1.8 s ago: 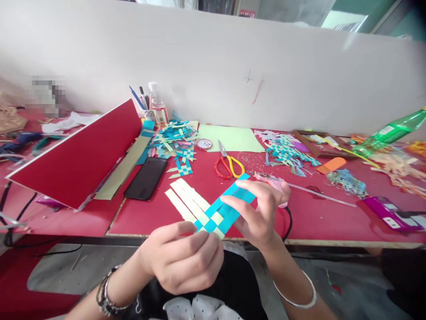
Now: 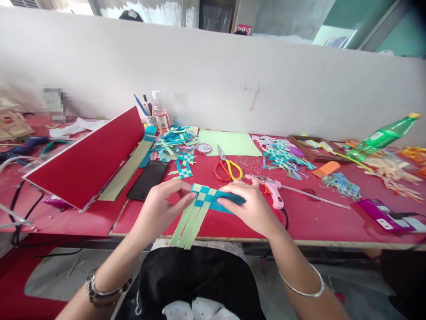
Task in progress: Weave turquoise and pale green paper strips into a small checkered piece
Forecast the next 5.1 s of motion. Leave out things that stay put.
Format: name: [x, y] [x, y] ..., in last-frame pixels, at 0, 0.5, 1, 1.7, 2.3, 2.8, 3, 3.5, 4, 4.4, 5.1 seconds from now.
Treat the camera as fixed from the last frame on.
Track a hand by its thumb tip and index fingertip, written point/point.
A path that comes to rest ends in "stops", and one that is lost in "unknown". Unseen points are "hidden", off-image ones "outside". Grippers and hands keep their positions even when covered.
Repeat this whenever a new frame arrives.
woven turquoise and pale green paper strips: [203, 201] [201, 199] [199, 198] [199, 199] [203, 225] [202, 224] [203, 224] [198, 216] [196, 197] [194, 180] [194, 176]
left hand: [194, 194]/[189, 199] [192, 191]/[186, 198] [197, 195]/[192, 197] [195, 200]/[193, 201] [184, 230]/[198, 227] [192, 238]/[192, 229] [189, 236]/[191, 232] [190, 218]/[194, 208] [193, 194]/[192, 190] [189, 175]/[191, 175] [193, 176]/[194, 180]
right hand: [219, 200]/[218, 197] [224, 197]/[221, 192] [224, 201]/[218, 190] [226, 206]/[214, 201] [231, 225]/[223, 221] [227, 239]/[216, 235] [226, 237]/[215, 235] [224, 232]/[209, 228] [218, 199]/[210, 198] [211, 178]/[207, 178] [207, 173]/[207, 172]

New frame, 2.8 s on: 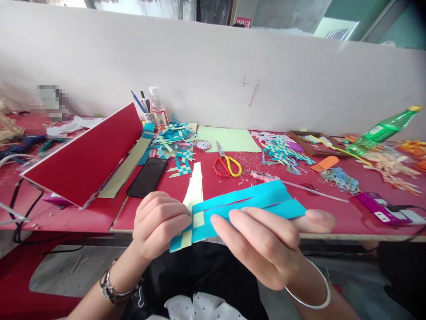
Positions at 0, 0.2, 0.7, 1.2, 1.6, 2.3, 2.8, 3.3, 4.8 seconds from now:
woven turquoise and pale green paper strips: [201, 218] [201, 218] [197, 210] [195, 192] [193, 175] [193, 172] [190, 169] [188, 169] [200, 202]
left hand: [191, 231]/[191, 223] [188, 230]/[190, 226] [189, 212]/[193, 203] [191, 189]/[191, 185] [188, 171]/[190, 171] [192, 172]/[193, 176] [189, 165]/[189, 174] [187, 163]/[183, 174] [196, 202]/[198, 197]
right hand: [225, 232]/[215, 228] [224, 230]/[213, 228] [223, 225]/[208, 221] [217, 193]/[209, 192] [209, 173]/[206, 174] [206, 169]/[206, 168] [210, 166]/[212, 161] [214, 169]/[213, 156] [221, 178]/[218, 171]

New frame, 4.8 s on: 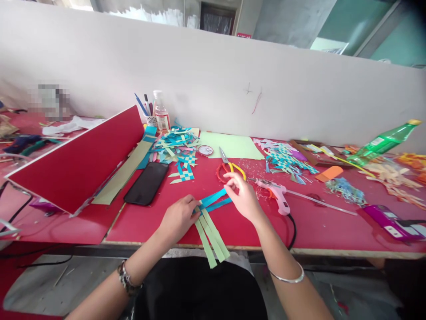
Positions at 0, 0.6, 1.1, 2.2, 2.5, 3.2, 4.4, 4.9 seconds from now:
pink hot glue gun: [278, 193] [278, 193] [278, 188] [230, 195] [230, 195] [271, 188] [276, 200] [276, 200]
left hand: [200, 211]/[201, 206] [197, 202]/[193, 206] [193, 199]/[194, 200] [192, 199]/[192, 197] [191, 199]/[190, 203] [198, 210]/[201, 207] [193, 208]/[196, 202] [193, 207]/[194, 201]
right hand: [228, 186]/[224, 178] [243, 182]/[241, 181] [277, 194]/[279, 191] [235, 209]/[238, 197] [235, 209]/[239, 196] [261, 199]/[273, 195] [224, 213]/[205, 206] [216, 210]/[202, 206]

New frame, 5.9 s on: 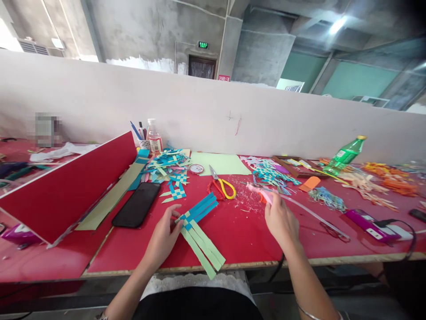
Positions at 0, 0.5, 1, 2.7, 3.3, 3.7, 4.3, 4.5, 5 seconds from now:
woven turquoise and pale green paper strips: [190, 223] [190, 222] [190, 221] [181, 179] [179, 179] [175, 175] [177, 176] stops
pink hot glue gun: [266, 195] [252, 180] [258, 191] stops
scissors with red and yellow handles: [218, 184] [218, 184] [218, 184] [268, 147] [218, 192] [215, 196] stops
left hand: [182, 219]/[181, 209] [181, 219]/[181, 208] [183, 218]/[182, 206] [180, 178]/[180, 180] [181, 178]/[180, 180] [176, 175]/[175, 175] [179, 176]/[178, 175] [180, 177]/[180, 177] [183, 177]/[183, 176]
right hand: [270, 204]/[272, 195] [259, 185]/[258, 179] [260, 196]/[262, 193] [258, 156]/[255, 167] [216, 201]/[223, 199] [215, 204]/[219, 200] stops

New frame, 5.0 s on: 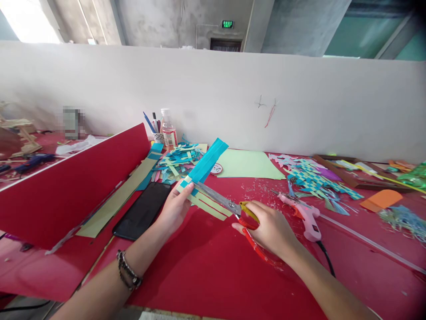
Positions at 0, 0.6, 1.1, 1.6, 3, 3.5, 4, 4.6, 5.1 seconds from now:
woven turquoise and pale green paper strips: [191, 182] [191, 183] [192, 183] [193, 182] [182, 175] [184, 178] stops
left hand: [195, 184]/[196, 181] [195, 185]/[197, 185] [195, 186]/[195, 187] [195, 185]/[194, 185] [187, 180]/[186, 178] [190, 181]/[188, 181] stops
right hand: [239, 221]/[243, 214] [238, 221]/[243, 217] [238, 222]/[244, 220] [240, 221]/[254, 222] [240, 219]/[246, 209] [236, 221]/[242, 209] [235, 221]/[238, 207] [234, 224]/[237, 210] [234, 224]/[240, 219]

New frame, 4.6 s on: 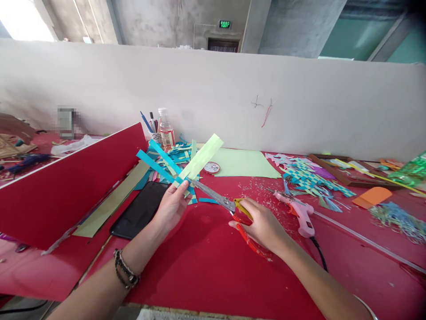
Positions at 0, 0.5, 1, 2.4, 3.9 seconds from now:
woven turquoise and pale green paper strips: [182, 178] [181, 177] [176, 174] [184, 181] [192, 188]
scissors with red and yellow handles: [233, 207] [232, 208] [236, 204] [259, 224] [251, 206]
left hand: [189, 181]/[188, 180] [190, 182]/[188, 181] [183, 178]/[182, 178] [189, 193]/[189, 195] [183, 181]/[176, 189]
right hand: [231, 221]/[234, 208] [230, 222]/[237, 217] [234, 216]/[244, 217] unknown

